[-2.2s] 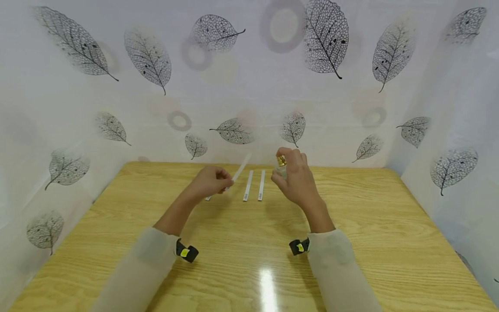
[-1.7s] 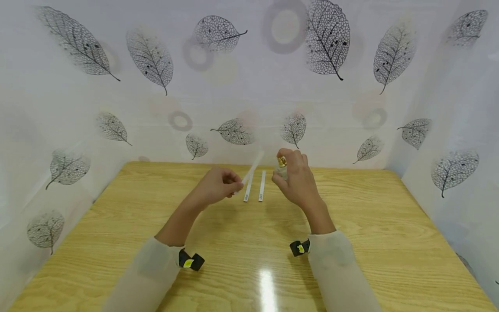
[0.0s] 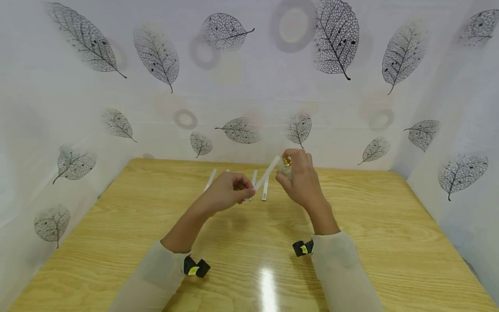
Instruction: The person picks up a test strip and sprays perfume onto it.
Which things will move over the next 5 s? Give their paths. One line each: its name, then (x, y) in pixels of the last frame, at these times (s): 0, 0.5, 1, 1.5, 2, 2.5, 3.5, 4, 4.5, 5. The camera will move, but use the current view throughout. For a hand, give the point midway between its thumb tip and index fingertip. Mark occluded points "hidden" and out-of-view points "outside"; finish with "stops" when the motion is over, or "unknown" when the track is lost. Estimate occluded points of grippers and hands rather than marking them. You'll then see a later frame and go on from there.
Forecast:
white paper test strip: (265, 176) (264, 176) (265, 178) (264, 181) (240, 177) (233, 182) (228, 188) (226, 187) (233, 182) (233, 182)
left hand: (253, 193) (254, 194) (254, 194) (253, 193) (239, 187) (231, 188) (221, 196) (222, 193) (234, 193) (246, 197)

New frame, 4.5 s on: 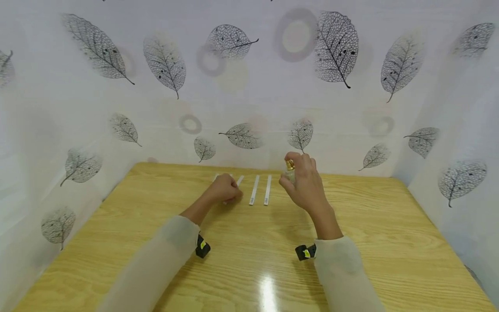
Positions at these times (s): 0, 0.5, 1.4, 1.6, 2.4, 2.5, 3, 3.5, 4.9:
white paper test strip: (254, 190) (254, 190) (249, 185) (250, 185) (250, 183) (250, 182) (249, 179) (247, 177) (265, 175)
left hand: (237, 197) (248, 201) (240, 199) (241, 199) (240, 194) (240, 193) (237, 186) (238, 186) (250, 185)

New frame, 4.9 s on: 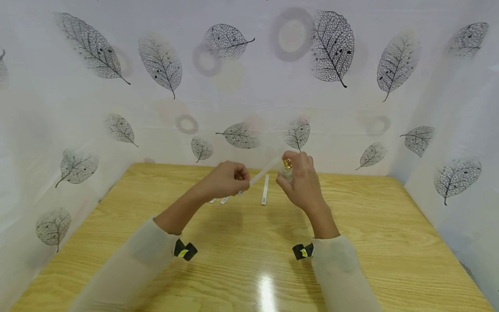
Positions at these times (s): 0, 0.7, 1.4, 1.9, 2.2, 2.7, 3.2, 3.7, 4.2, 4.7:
white paper test strip: (260, 175) (260, 176) (261, 176) (260, 176) (261, 176) (261, 175) (258, 175) (254, 175) (250, 174) (245, 177)
left hand: (247, 185) (248, 186) (248, 187) (248, 187) (248, 187) (248, 187) (246, 186) (243, 185) (241, 184) (236, 188)

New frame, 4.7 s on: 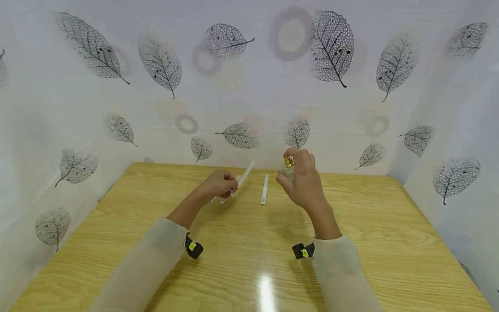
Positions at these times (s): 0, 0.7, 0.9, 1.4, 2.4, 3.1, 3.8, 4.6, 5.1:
white paper test strip: (244, 177) (239, 184) (239, 185) (241, 187) (241, 188) (247, 178) stops
left hand: (235, 188) (231, 193) (232, 195) (234, 196) (234, 198) (238, 196) (253, 197) (262, 202) (261, 204)

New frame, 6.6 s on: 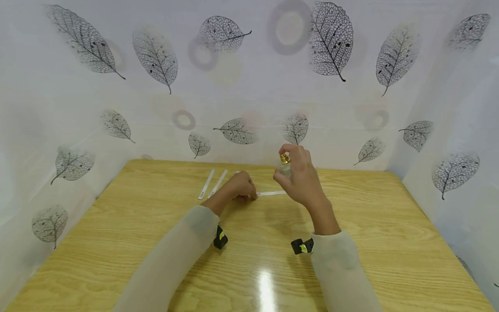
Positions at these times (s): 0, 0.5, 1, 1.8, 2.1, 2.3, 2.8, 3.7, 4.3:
white paper test strip: (270, 193) (269, 193) (264, 178) (257, 170) (256, 171) (256, 172) (258, 172) (263, 171) (266, 172)
left hand: (255, 198) (255, 198) (255, 186) (249, 185) (247, 187) (246, 188) (248, 190) (252, 192) (254, 194)

